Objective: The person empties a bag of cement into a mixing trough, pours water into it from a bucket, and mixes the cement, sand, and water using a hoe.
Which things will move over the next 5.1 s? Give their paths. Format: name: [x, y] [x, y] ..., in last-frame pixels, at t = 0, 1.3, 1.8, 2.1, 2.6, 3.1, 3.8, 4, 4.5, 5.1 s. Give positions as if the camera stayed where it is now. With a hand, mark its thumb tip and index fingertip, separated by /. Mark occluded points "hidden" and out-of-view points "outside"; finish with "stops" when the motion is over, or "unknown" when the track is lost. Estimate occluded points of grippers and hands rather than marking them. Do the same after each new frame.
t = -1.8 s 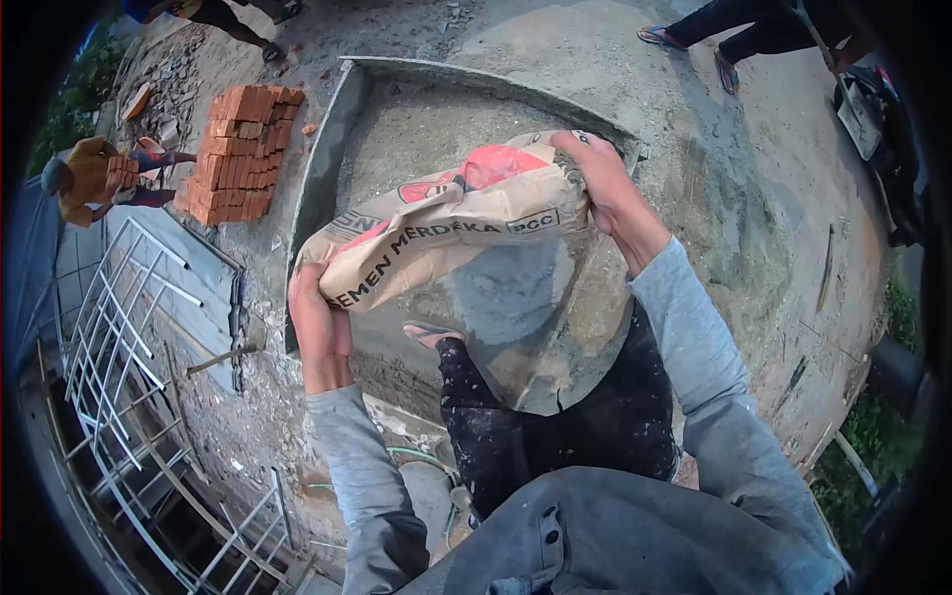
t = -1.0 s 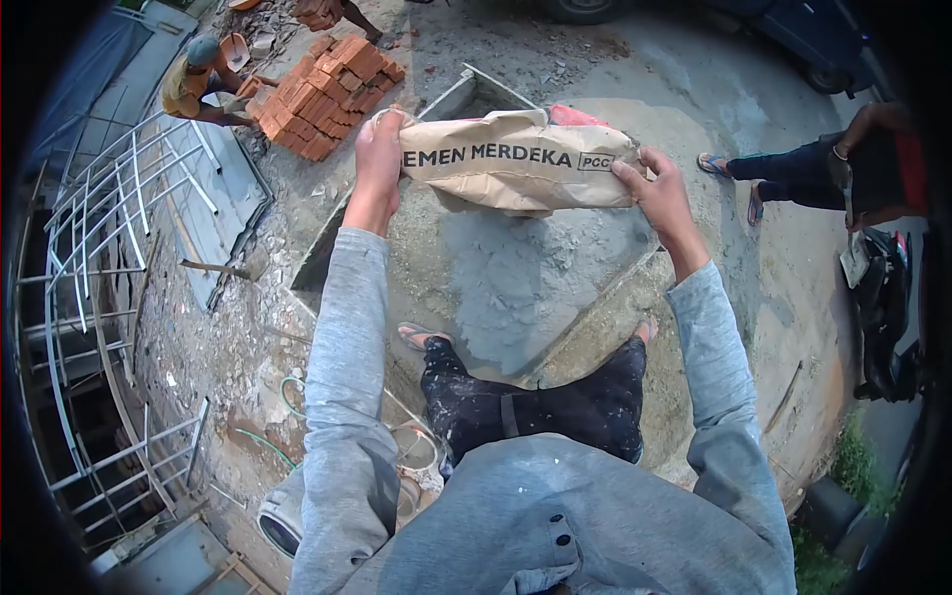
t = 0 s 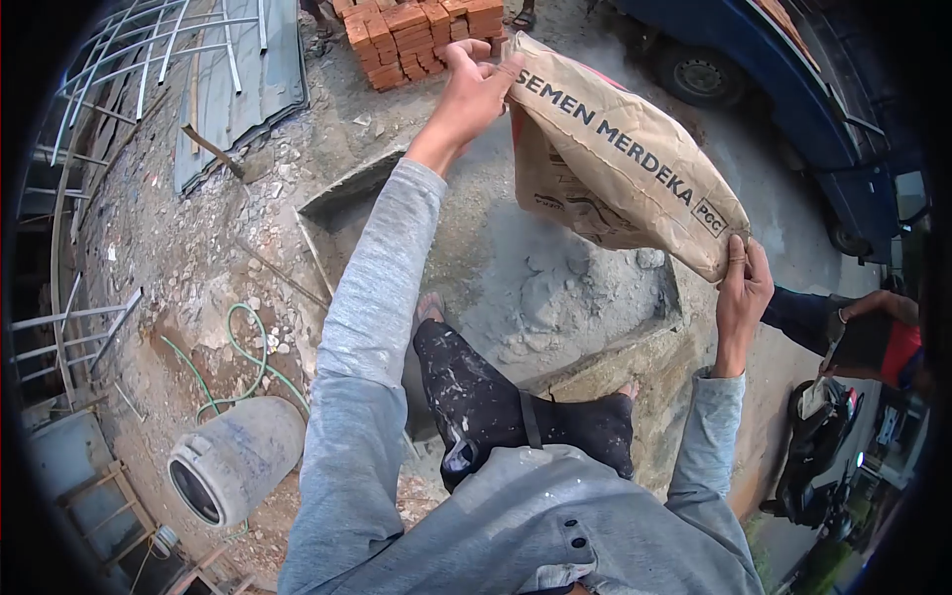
brown paper cement bag: [617, 161] [630, 300] [656, 282] [670, 263] [594, 255] [659, 241] [665, 268] [672, 253] [665, 213] [628, 191]
left hand: [512, 48]/[481, 58] [542, 244]/[602, 159] [570, 202]/[637, 136] [620, 142]/[637, 136] [667, 167]/[670, 152] [708, 150]/[713, 147] [724, 179]/[730, 183] [728, 152]/[736, 157] [697, 109]/[703, 107] [679, 102]/[688, 103]
right hand: [735, 237]/[732, 244] [691, 294]/[701, 285] [768, 297]/[766, 291] [777, 310]/[798, 307] [413, 495]/[414, 499] [347, 420]/[347, 417] [355, 447]/[356, 446] [350, 459]/[350, 454] [379, 475]/[383, 469] [400, 464]/[400, 457]

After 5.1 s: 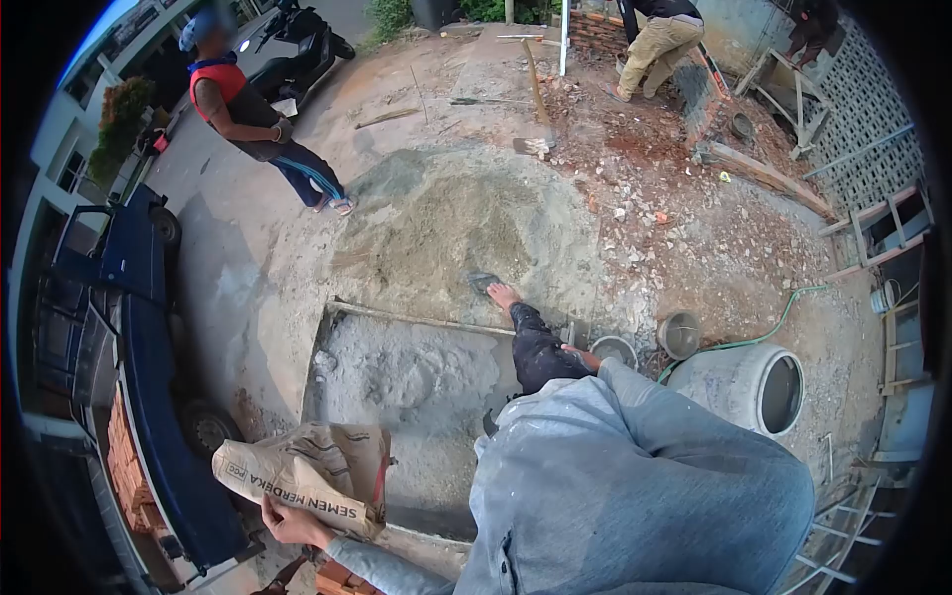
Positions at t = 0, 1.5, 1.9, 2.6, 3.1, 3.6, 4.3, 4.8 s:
brown paper cement bag: [309, 476] [293, 458] [312, 431] [317, 393] [407, 344] [562, 281] [545, 273] [537, 287]
left hand: [268, 500]/[263, 495] [252, 492]/[247, 486] [249, 450]/[246, 442] [253, 387]/[249, 383] [423, 312]/[424, 305] [604, 268]/[608, 262] [523, 252]/[525, 249] [518, 445]/[510, 439]
right hand: [569, 353]/[569, 355] [552, 379]/[552, 376] [573, 409]/[571, 409] [607, 411]/[607, 406] [626, 424]/[624, 423] [651, 422]/[651, 414] [639, 433]/[640, 430] [615, 380]/[619, 384]

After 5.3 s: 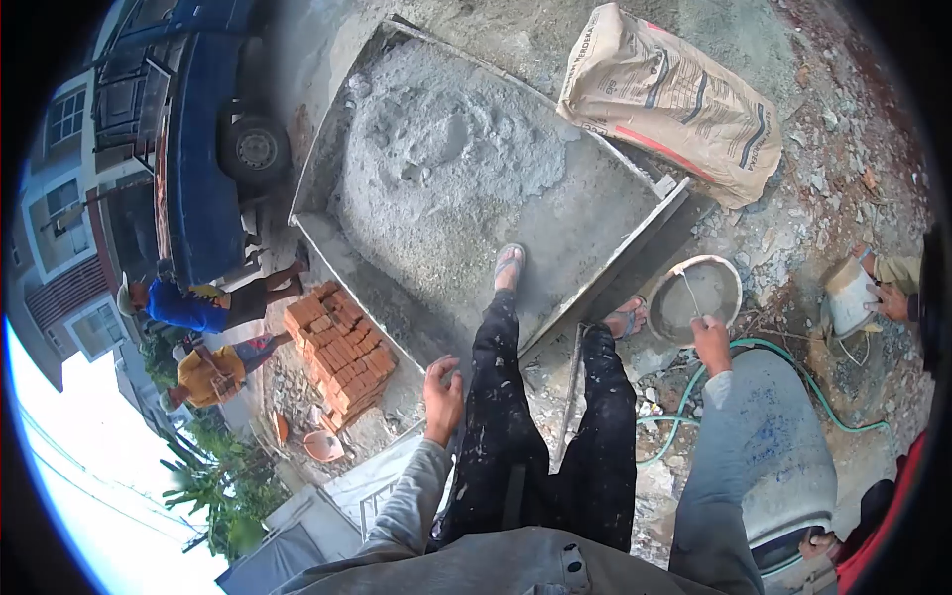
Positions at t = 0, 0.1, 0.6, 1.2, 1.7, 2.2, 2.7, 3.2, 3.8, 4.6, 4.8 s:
orange plastic bucket with wire handle: [695, 300] [687, 313] [529, 316] [510, 246] [523, 248] [518, 245] [526, 256] [537, 259] stops
metal crowbar: [570, 390] [570, 390] [570, 390] [570, 390] [570, 390] [570, 390] [570, 390] [573, 382] [589, 377] [506, 488] [509, 508]
left hand: [457, 376]/[457, 363] [463, 379]/[464, 368] [491, 391]/[497, 385] [461, 332]/[462, 318] [568, 279]/[550, 264] [542, 268]/[539, 262] [521, 264]/[519, 276] [539, 281]/[533, 278] [517, 358]/[515, 347] [496, 534]/[507, 526] [489, 574]/[483, 564]
right hand: [690, 323]/[696, 330] [685, 333]/[694, 337] [515, 355]/[518, 367] [508, 253]/[513, 260] [569, 270]/[571, 263] [640, 307]/[637, 299] [626, 317]/[623, 314] [585, 326]/[589, 327] [575, 371]/[581, 372] [465, 558]/[473, 560] [486, 584]/[499, 577]

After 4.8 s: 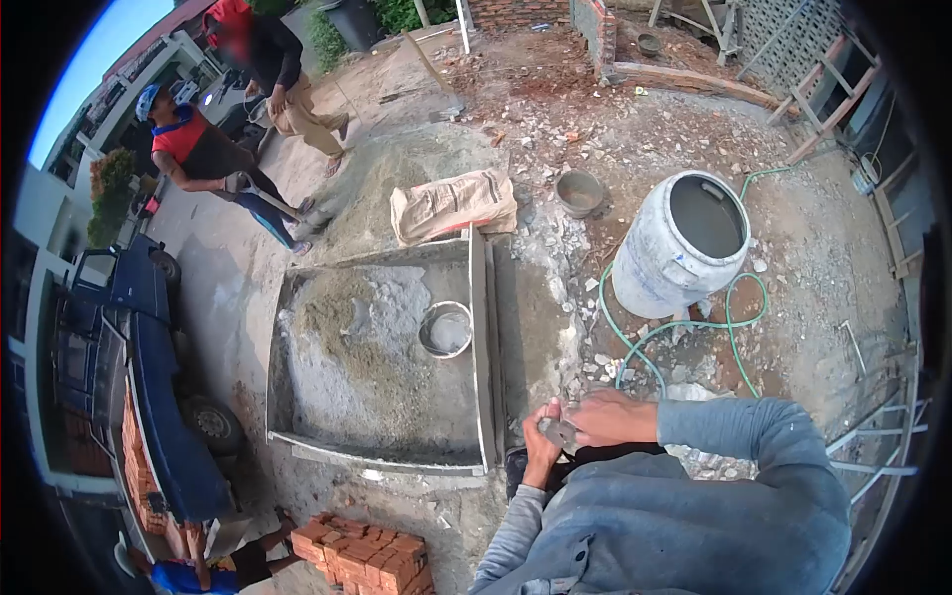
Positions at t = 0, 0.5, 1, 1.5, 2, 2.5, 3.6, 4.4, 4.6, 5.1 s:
metal crowbar: [558, 434] [714, 381] [794, 328] [811, 314] [753, 314] [769, 309] [726, 304] [725, 313] [721, 320] [730, 322]
left hand: [557, 400]/[556, 422] [720, 349]/[708, 367] [575, 412]/[562, 397] [493, 499]/[487, 500] [487, 509]/[480, 510] [514, 526]/[506, 525] [524, 536]/[518, 537] [542, 533]/[538, 536] [544, 540]/[544, 542] [464, 479]/[463, 479]
right hand: [586, 438]/[582, 418] [692, 343]/[685, 352] [780, 304]/[776, 320] [813, 290]/[809, 305] [750, 298]/[745, 306] [761, 292]/[760, 302] [723, 296]/[731, 291] [731, 294]/[739, 288] [721, 326]/[728, 322] [630, 366]/[629, 368]

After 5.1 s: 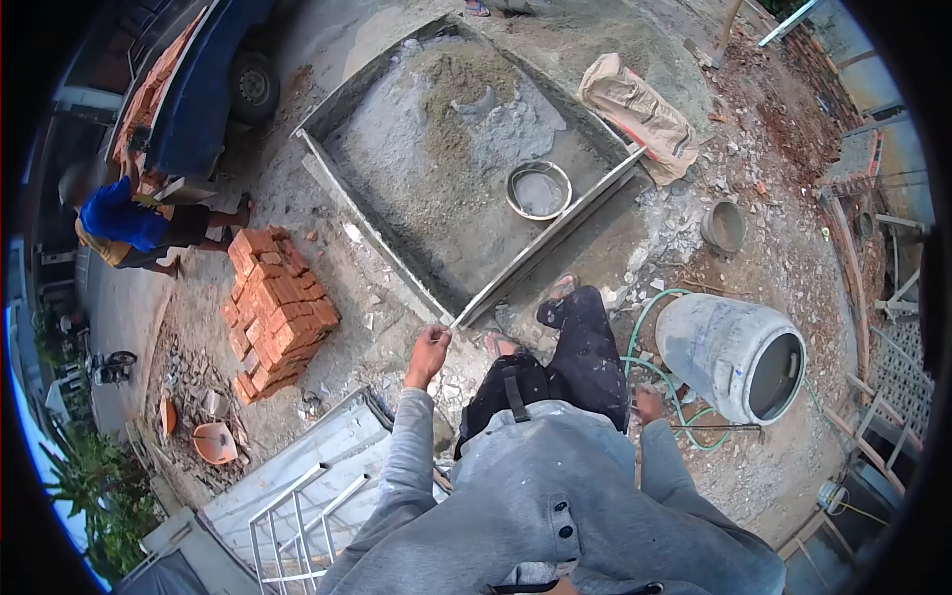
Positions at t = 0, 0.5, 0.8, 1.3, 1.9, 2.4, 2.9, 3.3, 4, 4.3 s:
orange plastic bucket with wire handle: [538, 190] [538, 190] [538, 190] [538, 189] [469, 219] [462, 222] [433, 223] [432, 228] [470, 225] [468, 223]
left hand: [447, 334]/[443, 330] [522, 216]/[515, 216] [537, 179]/[523, 159] [538, 183]/[537, 193] [451, 181]/[439, 179] [417, 210]/[414, 202] [401, 215]/[394, 215] [395, 217]/[396, 218] [439, 211]/[437, 211] [437, 210]/[435, 209]
right hand: [635, 387]/[632, 387] [612, 298]/[610, 296] [608, 314]/[605, 316] [586, 288]/[585, 288] [479, 242]/[468, 239] [489, 241]/[482, 239] [463, 208]/[467, 213] [460, 211]/[468, 217] [496, 220]/[499, 227] [497, 216]/[501, 223]

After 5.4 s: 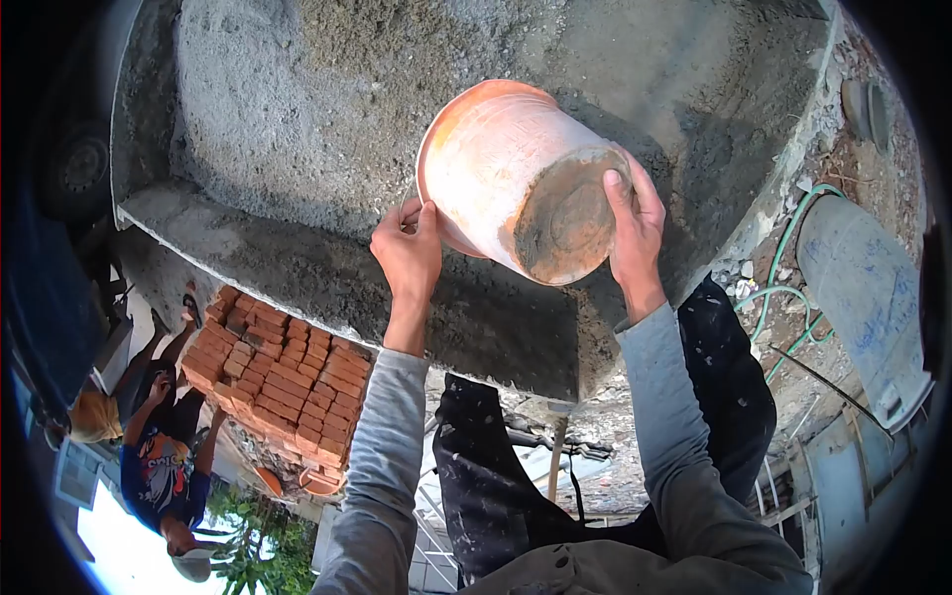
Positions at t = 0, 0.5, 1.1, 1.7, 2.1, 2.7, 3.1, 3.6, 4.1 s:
orange plastic bucket with wire handle: [521, 181] [516, 161] [589, 152] [575, 205] [497, 264] [529, 281] [526, 264] [508, 289] [636, 193]
left hand: [430, 207]/[424, 204] [449, 187]/[446, 188] [480, 185]/[473, 178] [488, 248]/[479, 242] [418, 309]/[414, 305] [450, 359]/[441, 351] [521, 369]/[524, 361] [505, 380]/[510, 371] [515, 232]/[508, 221]
right hand: [614, 172]/[613, 148] [571, 133]/[577, 117] [698, 141]/[687, 113] [675, 201]/[665, 186] [594, 267]/[599, 235] [623, 263]/[603, 246] [650, 324]/[610, 312] [596, 299]/[575, 298] [716, 211]/[663, 180]

